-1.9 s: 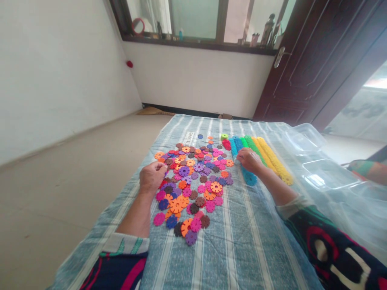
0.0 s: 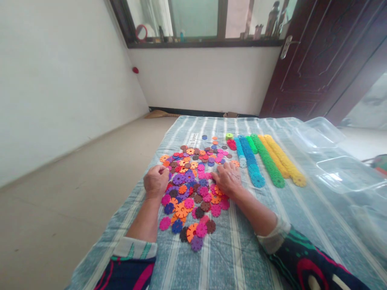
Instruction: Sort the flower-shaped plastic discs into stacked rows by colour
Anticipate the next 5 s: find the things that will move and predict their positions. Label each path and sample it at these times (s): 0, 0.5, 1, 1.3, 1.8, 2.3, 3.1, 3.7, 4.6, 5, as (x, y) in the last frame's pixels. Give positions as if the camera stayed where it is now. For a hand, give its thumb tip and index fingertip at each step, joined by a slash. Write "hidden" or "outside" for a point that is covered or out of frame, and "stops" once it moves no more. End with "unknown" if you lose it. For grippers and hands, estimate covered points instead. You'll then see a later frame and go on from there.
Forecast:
left hand: (167, 169)/(167, 172) (166, 170)/(168, 173) (181, 175)/(181, 171) (198, 184)/(197, 182) (206, 183)/(203, 183) (202, 180)/(201, 183) (202, 180)/(200, 183) (199, 178)/(199, 181) (200, 157)/(201, 159) (202, 160)/(202, 159)
right hand: (212, 172)/(218, 172) (211, 175)/(216, 175) (204, 184)/(207, 186) (212, 175)/(210, 179) (212, 174)/(211, 179) (215, 170)/(218, 166) (211, 174)/(211, 176) (211, 181)/(211, 181) (228, 201)/(224, 205) (226, 201)/(223, 207)

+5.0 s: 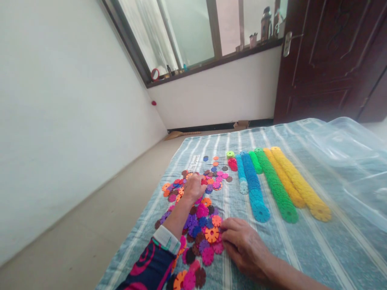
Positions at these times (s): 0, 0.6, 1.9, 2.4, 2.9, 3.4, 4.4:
left hand: (203, 185)/(204, 184) (195, 182)/(196, 182) (196, 184)/(195, 186) (197, 198)/(198, 202) (202, 211)/(202, 210) (204, 205)/(205, 204) (206, 204)/(206, 201)

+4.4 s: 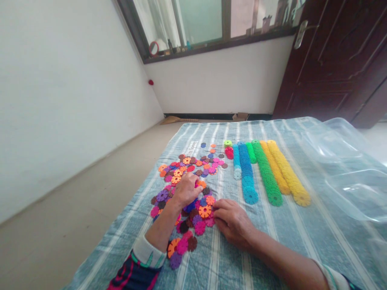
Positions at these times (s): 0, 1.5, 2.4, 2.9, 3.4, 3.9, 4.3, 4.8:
large red-orange flower disc: (201, 184) (213, 169) (204, 169) (203, 183) (205, 183) (204, 179) (200, 178) (199, 176)
left hand: (200, 186)/(200, 184) (210, 171)/(208, 171) (201, 171)/(199, 175) (200, 185)/(199, 186) (202, 184)/(199, 182) (202, 178)/(204, 181) (198, 178)/(198, 179) (197, 177)/(198, 178)

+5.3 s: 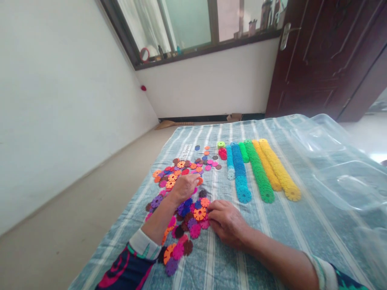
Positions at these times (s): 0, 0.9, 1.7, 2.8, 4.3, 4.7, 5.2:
large red-orange flower disc: (200, 181) (218, 159) (213, 181) stops
left hand: (198, 180)/(201, 182) (216, 159)/(218, 159) (213, 169)/(214, 172) (222, 158)/(221, 154) (205, 175)/(204, 172) (203, 170)/(204, 171) (210, 184)/(210, 184)

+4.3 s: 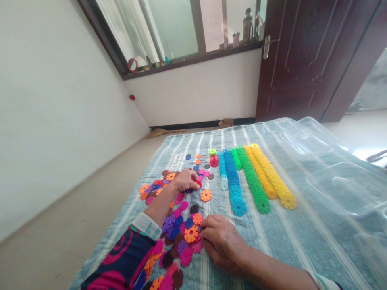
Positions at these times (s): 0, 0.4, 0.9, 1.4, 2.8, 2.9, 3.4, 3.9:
large red-orange flower disc: (206, 195) (206, 195) (206, 195) (208, 196) (213, 164) stops
left hand: (198, 188)/(197, 184) (196, 183)/(197, 183) (204, 197)/(203, 198) (207, 199)/(205, 195) (209, 165)/(212, 166) (210, 165)/(213, 165) (212, 162)/(214, 163) (211, 162)/(213, 161)

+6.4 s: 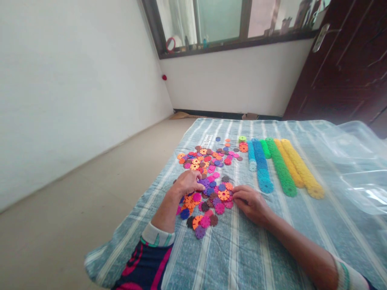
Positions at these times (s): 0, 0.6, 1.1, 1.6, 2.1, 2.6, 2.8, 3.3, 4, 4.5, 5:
left hand: (203, 189)/(200, 183) (200, 185)/(197, 185) (196, 177)/(198, 176) (195, 174)/(196, 174) (193, 160)/(195, 161) (196, 164)/(193, 163) (193, 161)/(192, 160) unknown

